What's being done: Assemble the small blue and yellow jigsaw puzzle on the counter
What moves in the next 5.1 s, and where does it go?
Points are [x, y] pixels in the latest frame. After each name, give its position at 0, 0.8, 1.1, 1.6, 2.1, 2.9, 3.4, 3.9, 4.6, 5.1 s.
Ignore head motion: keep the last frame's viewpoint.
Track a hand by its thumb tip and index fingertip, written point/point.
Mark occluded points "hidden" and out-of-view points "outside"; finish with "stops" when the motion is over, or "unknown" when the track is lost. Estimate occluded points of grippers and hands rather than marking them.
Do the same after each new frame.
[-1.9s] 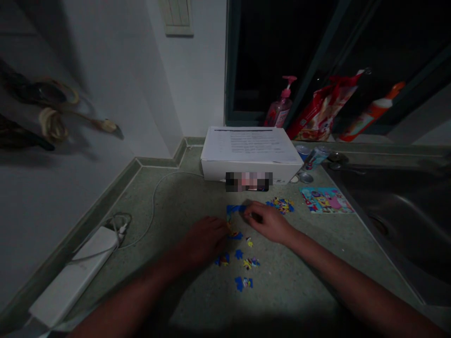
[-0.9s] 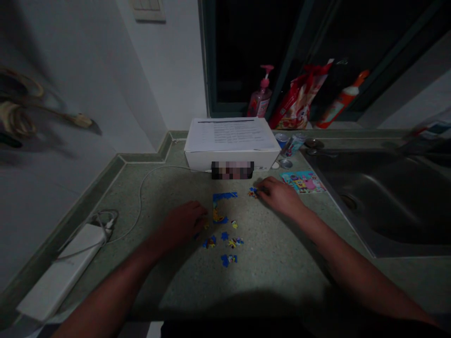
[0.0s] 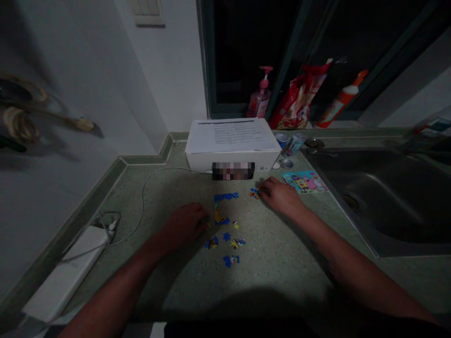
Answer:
pink and white puzzle piece: hidden [226, 194] [235, 181] [235, 180] [232, 182] [232, 184] stops
left hand: [203, 223]/[208, 225] [196, 220]/[201, 222] [210, 202]/[214, 200] [229, 188]/[232, 187] [228, 186]/[228, 184] [229, 188]/[229, 188] stops
right hand: [262, 191]/[257, 190] [228, 197]/[225, 198] [234, 184]/[234, 188] [238, 181]/[239, 185] [235, 184]/[236, 188] [233, 186]/[236, 189] [239, 181]/[242, 185] [239, 180]/[240, 184] [233, 185]/[237, 189] [231, 188]/[235, 190]

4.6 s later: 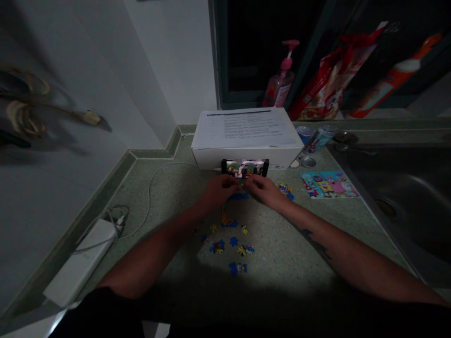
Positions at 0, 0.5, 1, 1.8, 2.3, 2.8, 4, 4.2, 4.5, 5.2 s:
pink and white puzzle piece: [242, 185] [242, 186] [241, 185] [249, 204] [255, 221] hidden hidden hidden hidden hidden
blue puzzle piece: hidden hidden hidden [200, 222] [200, 222] [202, 222] [206, 235] [207, 234] [207, 234] hidden
left hand: [238, 187]/[238, 187] [239, 189]/[240, 189] [240, 189]/[240, 189] [211, 200]/[217, 198] [191, 232]/[196, 228] [198, 223]/[200, 222] [200, 249]/[205, 249] [203, 245]/[207, 244] [203, 244]/[208, 246] [229, 250]/[233, 247]
right hand: [242, 185]/[247, 189] [240, 188]/[245, 189] [240, 187]/[243, 189] [249, 204]/[244, 201] [260, 224]/[254, 226] [260, 223]/[254, 223] [260, 219]/[256, 219] [260, 219]/[256, 220] [262, 219]/[257, 219] [262, 218]/[259, 217]

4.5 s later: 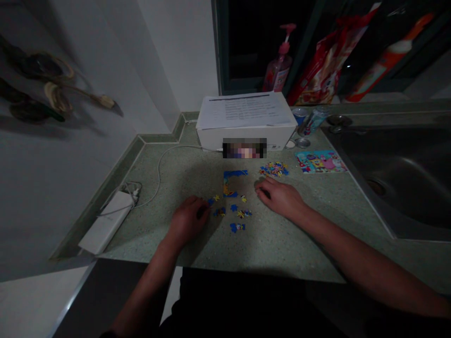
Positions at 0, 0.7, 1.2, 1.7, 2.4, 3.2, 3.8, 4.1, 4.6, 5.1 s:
solid blue puzzle piece: [234, 207] hidden hidden hidden hidden hidden hidden [239, 203] [248, 168] [249, 171]
left hand: [208, 208]/[212, 211] [230, 214]/[234, 212] [215, 189]/[218, 192] [215, 191]/[218, 194] [221, 203]/[223, 206] [230, 209]/[233, 212] [230, 203]/[233, 206] [231, 203]/[235, 206] [230, 205]/[236, 197] [231, 207]/[237, 198]
right hand: [259, 190]/[255, 191] [260, 189]/[257, 190] [255, 183]/[252, 184] [256, 187]/[252, 189] [255, 187]/[253, 189] [251, 191]/[250, 193] [242, 205]/[237, 205] [243, 205]/[237, 205] [254, 171]/[250, 172] [253, 173]/[250, 174]

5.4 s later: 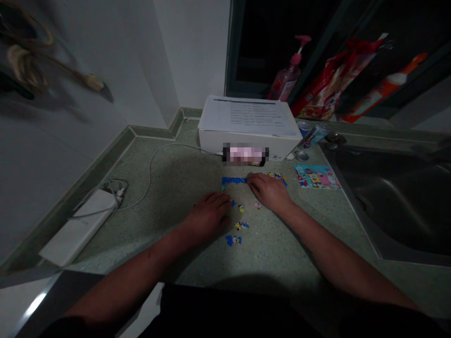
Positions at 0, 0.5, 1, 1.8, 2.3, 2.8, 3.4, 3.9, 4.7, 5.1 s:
left hand: [227, 215]/[234, 206] [226, 215]/[241, 209] [226, 216]/[244, 207] [225, 215]/[241, 208] [225, 215]/[239, 209] [227, 215]/[234, 207] [226, 214]/[235, 207] [225, 213]/[231, 206] [196, 194]/[200, 199] [192, 208]/[197, 208]

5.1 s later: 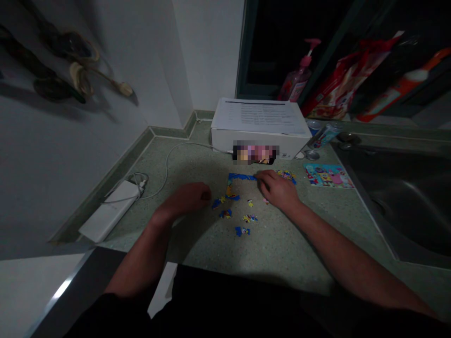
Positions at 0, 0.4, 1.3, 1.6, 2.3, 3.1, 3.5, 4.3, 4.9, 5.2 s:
red, white and blue puzzle piece: hidden hidden hidden hidden [239, 200] [240, 207] [241, 211] [241, 222] stops
left hand: [204, 200]/[208, 201] [207, 199]/[211, 202] [229, 199]/[235, 200] [228, 197]/[237, 199] [237, 203]/[238, 201] [238, 208]/[239, 206] [240, 209]/[239, 203] [220, 185]/[221, 183] [216, 204]/[216, 203] [218, 201]/[220, 202]
right hand: [261, 181]/[254, 178] [260, 183]/[253, 180] [254, 195]/[249, 195] [254, 195]/[249, 196] [245, 204]/[241, 200] [242, 210]/[236, 206] [241, 212]/[237, 208] [245, 216]/[245, 216] [256, 197]/[252, 200] [255, 198]/[251, 200]

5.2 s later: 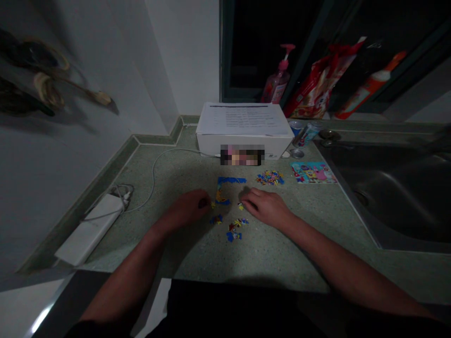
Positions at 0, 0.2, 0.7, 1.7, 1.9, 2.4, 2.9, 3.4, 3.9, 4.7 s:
blue and white puzzle piece: [238, 236] [238, 236] [238, 236] [238, 236] [238, 236] [237, 236] [238, 234] [235, 223] [232, 220] [228, 210]
left hand: [208, 208]/[210, 209] [219, 208]/[220, 207] [227, 208]/[224, 210] [220, 211]/[224, 215] [220, 218]/[225, 223] [221, 214]/[225, 217] [224, 215]/[227, 217] [231, 219]/[230, 222] [234, 225]/[232, 224] [229, 213]/[226, 212]
right hand: [245, 201]/[242, 203] [239, 207]/[236, 206] [232, 211]/[231, 208] [246, 201]/[241, 201] [238, 228]/[237, 228] [239, 239]/[238, 239] [242, 238]/[239, 241] [238, 223]/[236, 223] [235, 221]/[232, 221] [231, 219]/[224, 212]

